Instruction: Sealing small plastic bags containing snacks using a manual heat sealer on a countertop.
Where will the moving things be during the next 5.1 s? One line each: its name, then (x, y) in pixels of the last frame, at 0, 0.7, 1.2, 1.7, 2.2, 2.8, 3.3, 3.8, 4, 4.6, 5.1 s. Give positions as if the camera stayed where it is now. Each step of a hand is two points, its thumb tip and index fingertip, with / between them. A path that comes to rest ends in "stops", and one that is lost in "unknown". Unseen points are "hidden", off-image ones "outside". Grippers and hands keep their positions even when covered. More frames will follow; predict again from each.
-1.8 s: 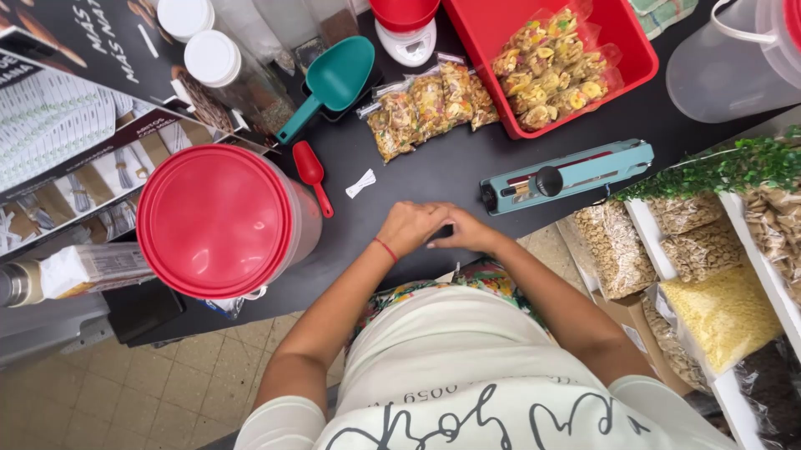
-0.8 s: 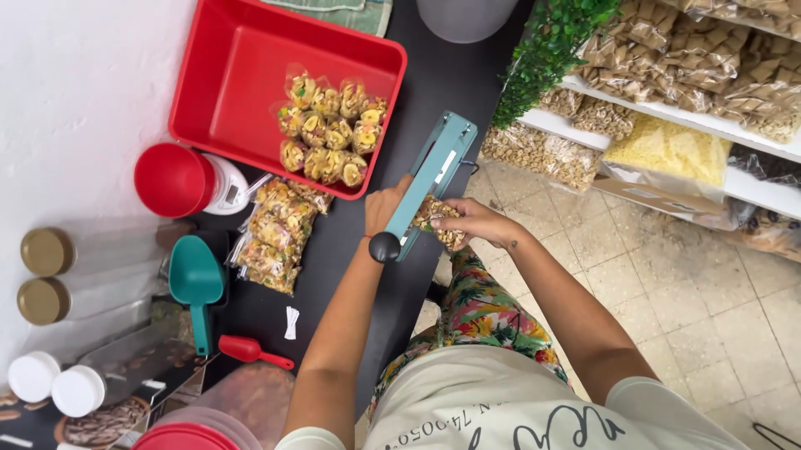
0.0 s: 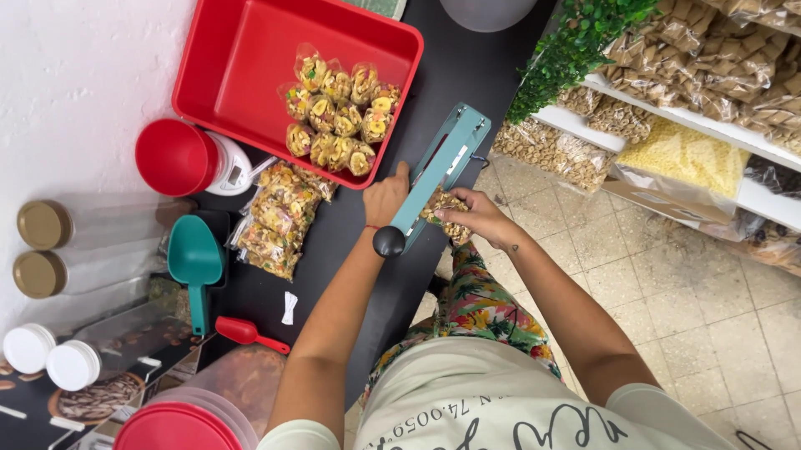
teal manual heat sealer: (437, 177) (437, 177) (433, 166) (432, 166) (433, 165) (429, 164) (426, 163) (423, 160) (424, 163) (421, 168) (431, 171)
left hand: (412, 190)/(406, 179) (362, 179)/(379, 176) (380, 196)/(375, 193) (378, 198)/(374, 197) (376, 198)/(376, 200) (373, 199)/(376, 199) (373, 200)/(377, 197) (371, 200)/(376, 197) (372, 202)/(376, 198) (381, 200)/(381, 195) (405, 199)/(400, 186)

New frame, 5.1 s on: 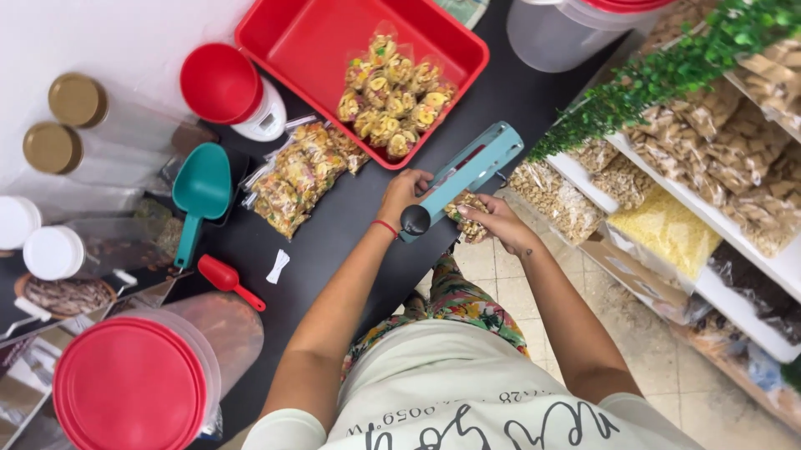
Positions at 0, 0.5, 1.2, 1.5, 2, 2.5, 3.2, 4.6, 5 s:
small clear bag of snack mix: (467, 215) (465, 214) (441, 242) (390, 269) (373, 279) stops
left hand: (432, 192)/(430, 179) (449, 182)/(450, 174) (414, 231)/(412, 212) (363, 257)/(350, 234) (289, 295)/(281, 285) (274, 273)/(267, 275) (280, 263)/(271, 262) (278, 272)/(273, 274) (277, 271)/(270, 270)
right hand: (458, 209)/(459, 203) (465, 208)/(466, 203) (442, 245)/(440, 229) (387, 281)/(386, 258) (369, 292)/(382, 275) (378, 294)/(390, 270) (386, 302)/(388, 287) (384, 300)/(386, 287) (322, 282)/(322, 278)

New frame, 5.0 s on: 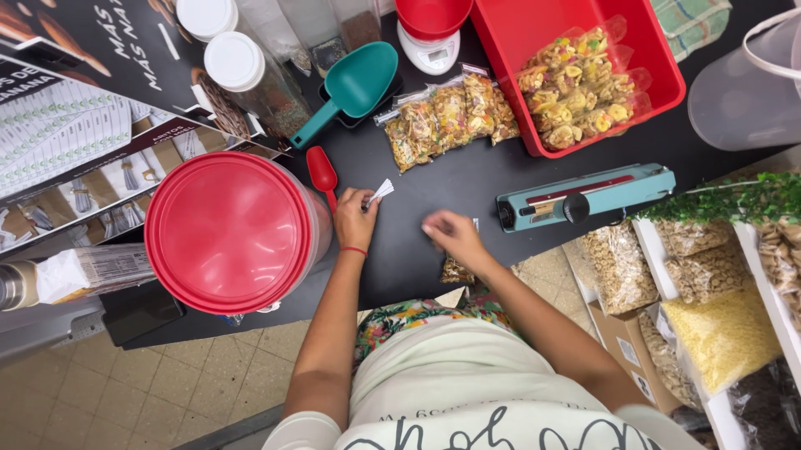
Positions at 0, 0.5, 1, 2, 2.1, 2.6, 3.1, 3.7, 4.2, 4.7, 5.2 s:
single white paper label: hidden hidden (380, 186) (474, 195) (470, 198) (457, 204) (454, 207) (458, 225) stops
left hand: (378, 199)/(372, 195) (367, 200)/(366, 195) (369, 198)/(365, 191) (451, 226)/(450, 216) (451, 228)/(449, 216) (452, 230)/(452, 219) (449, 231)/(449, 227) (447, 232)/(446, 228) (453, 230)/(455, 223) (451, 227)/(451, 223) (446, 224)/(448, 220)
right hand: (425, 230)/(425, 226) (391, 194)/(392, 187) (382, 186)/(383, 186) (476, 204)/(476, 202) (473, 205)/(474, 201) (460, 209)/(459, 206) (457, 211)/(454, 208) (462, 223)/(462, 224) stops

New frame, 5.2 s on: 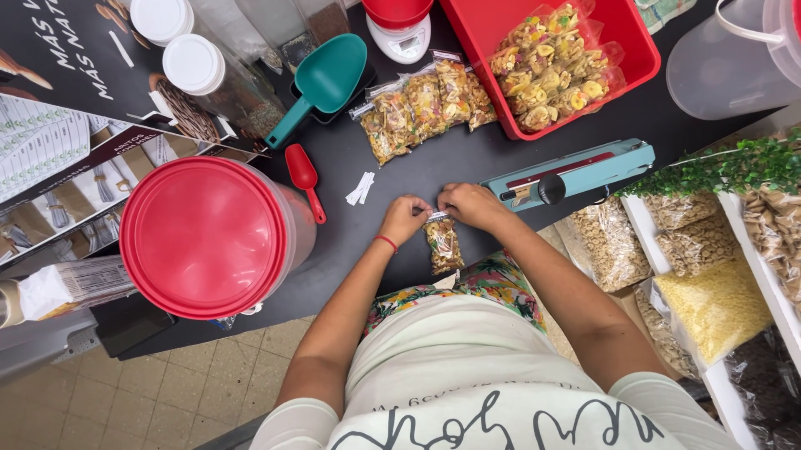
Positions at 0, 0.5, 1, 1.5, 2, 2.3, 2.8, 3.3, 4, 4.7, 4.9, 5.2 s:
small clear bag of snack mix: (442, 243) (444, 243) (442, 243) (438, 241) (510, 234) (546, 219) (565, 210) (575, 209) stops
single white paper label: (438, 215) (443, 213) (440, 216) (428, 228) (502, 208) hidden hidden hidden hidden hidden hidden hidden
left hand: (429, 214)/(430, 210) (438, 216)/(439, 209) (436, 217)/(439, 213) (423, 229)/(428, 226) (491, 208)/(490, 192) (532, 189)/(532, 171) (544, 176)/(556, 141) (558, 172)/(576, 174) (640, 149)/(632, 150) (572, 165)/(562, 159) (568, 164)/(557, 161) (561, 157)/(550, 159)
right hand: (445, 212)/(445, 211) (452, 210)/(447, 199) (443, 252)/(458, 230) (436, 268)/(446, 236) (515, 238)/(517, 222) (551, 220)/(554, 203) (576, 212)/(579, 194) stops

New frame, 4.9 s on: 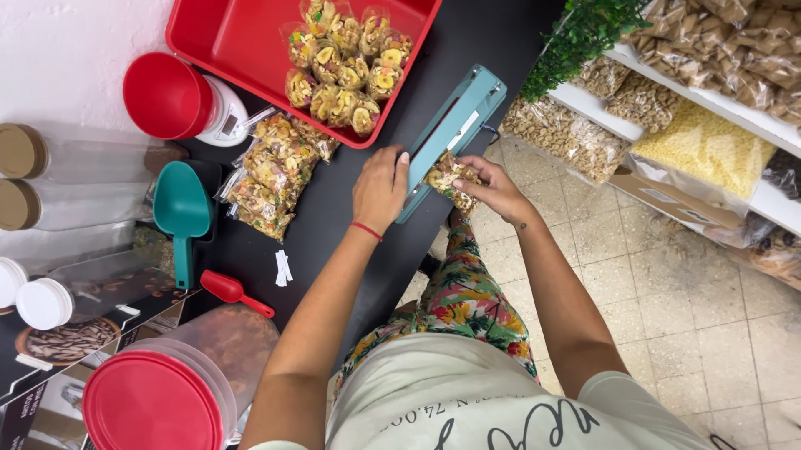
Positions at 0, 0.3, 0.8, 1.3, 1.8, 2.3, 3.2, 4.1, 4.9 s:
small clear bag of snack mix: (453, 179) (453, 180) (467, 185) (473, 185) (461, 177) (458, 174) (455, 165) (436, 219) (372, 229)
teal manual heat sealer: (447, 141) (445, 130) (442, 126) (436, 128) (437, 122) (431, 142) stops
single white paper label: hidden hidden hidden hidden hidden hidden hidden (414, 218) (318, 220)
left hand: (403, 155)/(403, 150) (395, 151)/(397, 151) (392, 152)/(394, 149) (392, 153)/(394, 148) (391, 154)/(392, 146) (346, 127)/(369, 123) (340, 262)/(353, 255) (382, 273)/(378, 250) (310, 235)/(306, 234)
right hand: (456, 184)/(454, 162) (454, 181)/(452, 158) (454, 182)/(451, 164) (459, 183)/(458, 166) (444, 173)/(443, 156) (446, 173)/(449, 158) (442, 179)/(447, 161) (431, 257)/(431, 221) (353, 258)/(346, 226)

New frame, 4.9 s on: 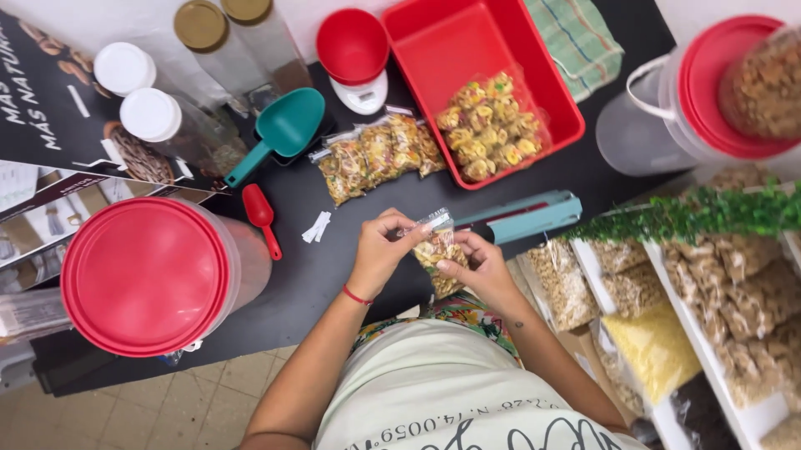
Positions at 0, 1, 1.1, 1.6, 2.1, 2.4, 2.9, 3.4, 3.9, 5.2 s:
small clear bag of snack mix: (441, 254) (398, 151) (401, 142) (412, 141) (422, 144) stops
small clear bag of snack mix with pink pieces: (468, 96) (468, 96) (468, 96) (468, 96) (467, 95) (460, 66) (387, 236) (385, 277) stops
left hand: (429, 230)/(421, 227) (409, 146)/(370, 141) (416, 134)/(372, 123) (435, 149)/(421, 126) (438, 193)/(437, 184) (436, 167)/(427, 144) (410, 260)/(391, 205) (400, 289)/(395, 259) stops
right hand: (437, 267)/(441, 240) (431, 160)/(425, 146) (442, 159)/(436, 148) (499, 102)/(500, 92) (480, 81)/(481, 80) (472, 52)/(476, 52) (396, 226)/(395, 221) (382, 286)/(386, 268) (394, 281)/(399, 278) (387, 281)/(393, 282)

